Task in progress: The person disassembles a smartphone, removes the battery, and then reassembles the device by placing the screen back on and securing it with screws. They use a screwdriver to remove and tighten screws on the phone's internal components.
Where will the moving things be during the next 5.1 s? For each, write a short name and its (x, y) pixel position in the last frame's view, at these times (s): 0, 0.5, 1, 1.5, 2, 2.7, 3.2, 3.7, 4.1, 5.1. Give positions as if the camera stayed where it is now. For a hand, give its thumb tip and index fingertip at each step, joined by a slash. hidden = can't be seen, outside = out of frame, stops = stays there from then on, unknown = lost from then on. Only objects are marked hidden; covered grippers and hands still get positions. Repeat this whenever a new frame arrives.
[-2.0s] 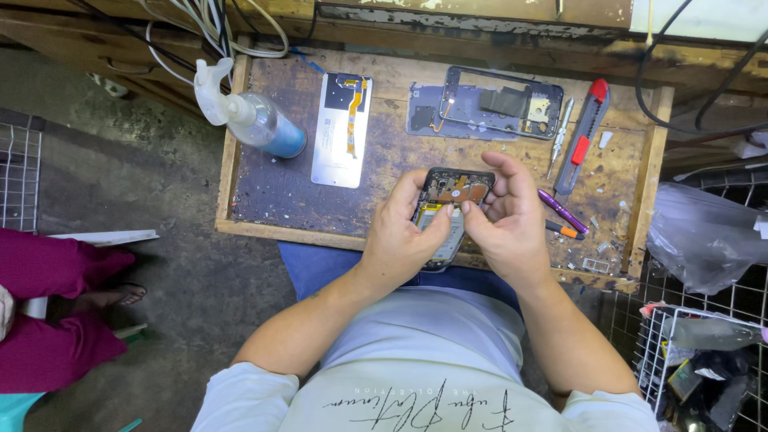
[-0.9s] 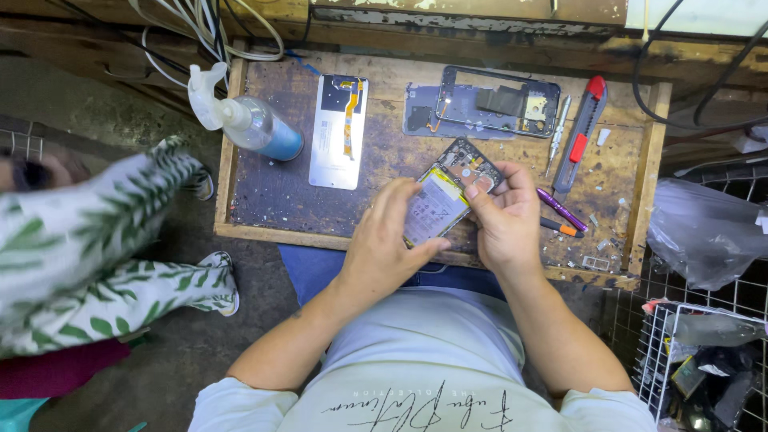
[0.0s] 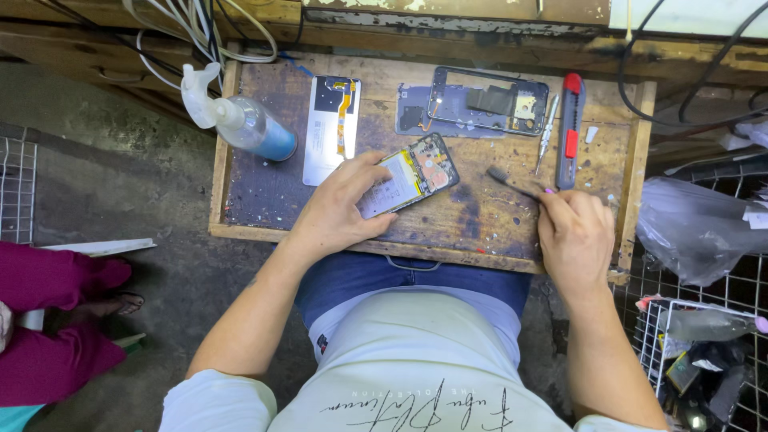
opened smartphone body: (401, 179) (434, 201) (433, 200) stops
black phone midframe: (488, 102) (488, 102) (483, 102) (477, 115) (410, 222) (393, 230) (440, 199) (446, 197) (358, 144) (335, 159)
blue-grey phone back cover: (446, 116) (446, 116) (446, 116) (446, 116) (446, 116) (430, 115) (453, 111) stops
black and orange toothbrush: (534, 194) (585, 188) (583, 186) stops
purple screwdriver: (550, 192) (573, 199) (594, 205) stops
silver tweezers: (546, 133) (563, 127) (559, 126) stops
left hand: (390, 220)/(386, 176) (414, 232)/(433, 195) (411, 233)/(423, 179) (399, 192)/(392, 158) (387, 258)/(395, 202) (380, 270)/(379, 212) (422, 234)/(432, 174) (426, 233)/(431, 176) (358, 192)/(330, 142) (347, 196)/(305, 164)
right hand: (545, 208)/(544, 197) (587, 203)/(588, 196) (519, 143)/(518, 128) (550, 141)/(545, 136) (460, 175)/(451, 164) (458, 112)/(450, 105) (528, 187)/(528, 178) (505, 201)/(508, 184) (512, 177)/(514, 158) (487, 132)/(495, 80)

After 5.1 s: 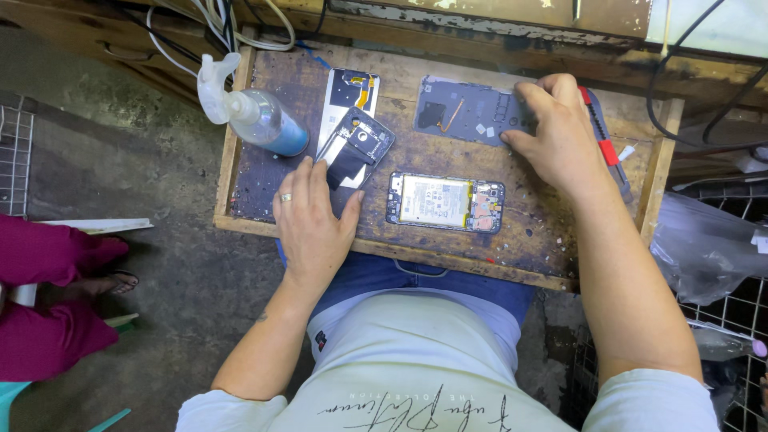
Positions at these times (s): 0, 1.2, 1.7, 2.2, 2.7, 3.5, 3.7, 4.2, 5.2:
black phone midframe: (350, 156) (352, 146) (361, 141) (337, 150) (358, 143) (345, 151) stops
blue-grey phone back cover: (473, 113) (469, 116) (477, 118) (466, 144) (513, 104) (450, 107) (453, 108) (455, 93) (455, 93)
small orange flex cable: (452, 115) (452, 115) (452, 115) (452, 115) (452, 115) (452, 115) (452, 115) (452, 115) (424, 145)
left hand: (359, 195)/(319, 159) (362, 181)/(321, 144) (381, 172)/(352, 135) (424, 135)/(407, 129) (378, 182)/(351, 138) (424, 165)/(416, 153) (427, 159)/(420, 153) (426, 153)/(422, 155) (407, 160)/(410, 154)
right hand: (506, 138)/(519, 86) (531, 124)/(524, 114) (542, 121)/(538, 107) (529, 143)/(522, 126) (579, 109)/(578, 93) (501, 92)/(508, 78) (504, 116)/(508, 100) (501, 141)/(499, 122) (459, 152)/(459, 148)

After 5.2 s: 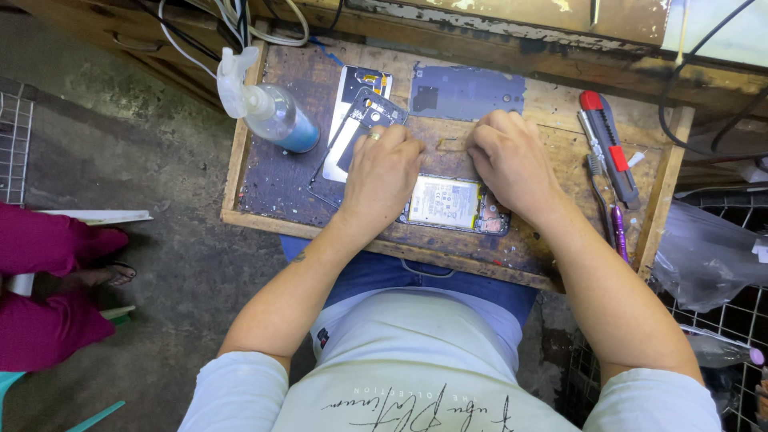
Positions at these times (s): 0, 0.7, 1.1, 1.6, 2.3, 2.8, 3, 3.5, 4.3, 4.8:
black phone midframe: (352, 146) (352, 146) (352, 146) (352, 146) (352, 146) (352, 146) (352, 146) (367, 140) (454, 187) (463, 201)
small orange flex cable: (451, 139) (479, 143) (485, 187) (487, 186) (485, 187) (484, 186) (483, 183) (470, 181) stops
left hand: (421, 157)/(424, 151) (477, 152)/(477, 140) (476, 194)/(472, 180) (477, 182)/(473, 164) (477, 184)/(472, 167) (474, 187)/(461, 173) (462, 185)/(449, 173) (372, 189)/(350, 154) (429, 214)/(445, 162) (442, 230)/(468, 169)
right hand: (472, 151)/(473, 147) (494, 155)/(496, 150) (519, 205)/(518, 197) (501, 222)/(495, 197) (497, 223)/(490, 193) (495, 210)/(488, 195) (508, 210)/(498, 188) (497, 213)/(489, 193) (565, 210)/(568, 187) (519, 228)/(523, 202)

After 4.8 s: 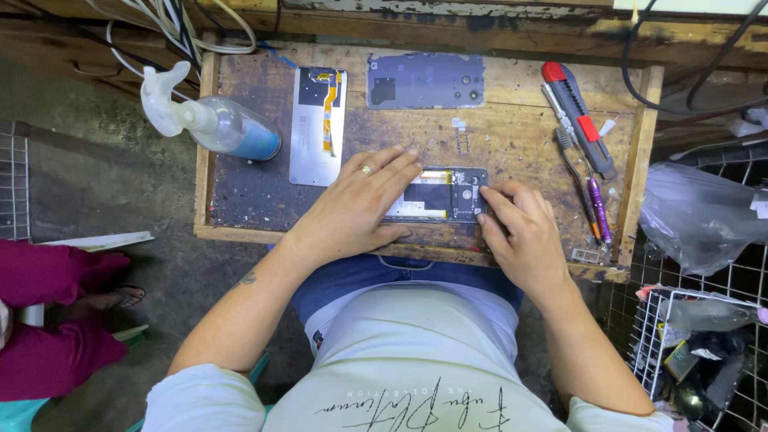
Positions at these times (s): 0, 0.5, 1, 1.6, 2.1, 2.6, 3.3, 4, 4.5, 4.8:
opened smartphone body: (427, 198) (417, 197) (415, 200) (463, 203) (463, 197) (451, 194) stops
black phone midframe: (432, 194) (420, 196) (418, 198) (468, 201) (470, 196) (454, 193) stops
left hand: (402, 231)/(416, 167) (362, 221)/(349, 178) (373, 196)/(372, 174) (416, 247)/(421, 226) (433, 265)/(437, 222) (446, 190)/(444, 174) (444, 194)/(446, 136) (448, 200)/(445, 125) stops
right hand: (484, 218)/(484, 192) (467, 224)/(475, 189) (464, 224)/(472, 188) (498, 191)/(523, 146) (470, 196)/(508, 128) (451, 210)/(470, 133) (451, 229)/(459, 150) (452, 232)/(456, 153) stops

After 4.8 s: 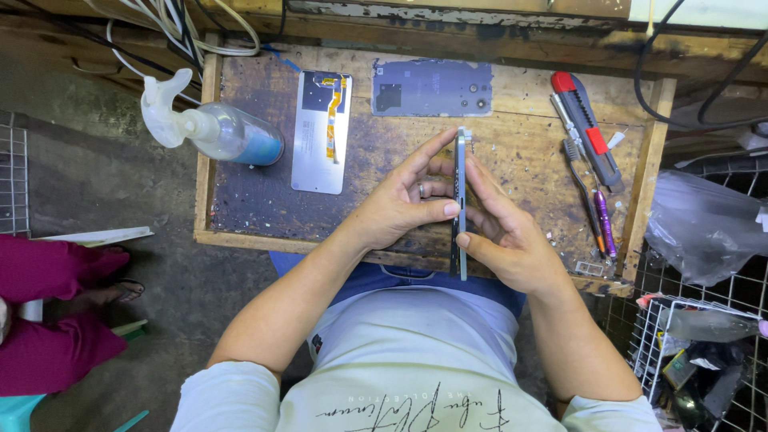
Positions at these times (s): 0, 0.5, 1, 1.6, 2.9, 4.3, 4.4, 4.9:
opened smartphone body: (460, 204) (462, 205) (463, 206) (460, 206) (446, 200) (439, 202) (440, 203) (444, 194)
black phone midframe: (462, 204) (463, 205) (463, 206) (460, 206) (446, 200) (438, 197) (439, 198) (441, 190)
left hand: (454, 209)/(454, 127) (457, 212)/(454, 130) (455, 215)/(452, 130) (460, 218)/(451, 129) (449, 191)/(453, 135) (427, 161)/(444, 138) (429, 163)/(441, 141) (438, 154)/(447, 131)
right hand: (460, 241)/(466, 163) (460, 243)/(467, 165) (458, 245)/(466, 164) (458, 243)/(461, 168) (474, 166)/(488, 137) (499, 145)/(493, 127) (491, 149)/(486, 131) (477, 149)/(472, 132)

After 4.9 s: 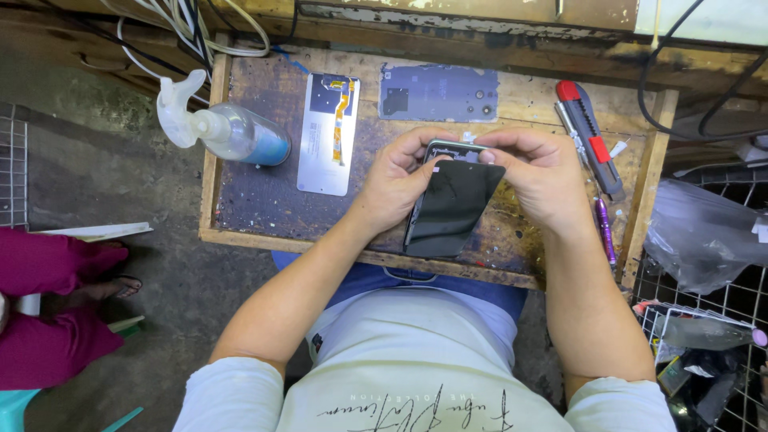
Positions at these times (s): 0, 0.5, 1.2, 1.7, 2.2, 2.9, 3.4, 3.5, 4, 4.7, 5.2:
opened smartphone body: (451, 202) (447, 203) (443, 211) (430, 218) (434, 222) (442, 222) (448, 223) (448, 222) (459, 224) (458, 217) (459, 213)
black phone midframe: (449, 197) (444, 197) (442, 204) (425, 203) (431, 205) (441, 204) (452, 202) (453, 201) (466, 202) (461, 192) (464, 189)
left hand: (447, 162)/(456, 139) (440, 156)/(441, 153) (397, 213)/(400, 195) (395, 201)/(397, 194) (399, 204)/(393, 206) (398, 202)/(395, 202) (440, 200)/(438, 193) (438, 200)/(436, 194) (446, 229)/(448, 205) (432, 254)/(447, 187) (429, 243)/(445, 186)
right hand: (486, 157)/(480, 141) (476, 157)/(476, 152) (440, 178)/(430, 176) (424, 204)/(415, 193) (443, 210)/(438, 200) (480, 211)/(476, 205) (495, 206)/(487, 198) (501, 206)/(496, 199) (499, 204)/(496, 199) (490, 187)/(483, 188) (503, 192)/(497, 179)

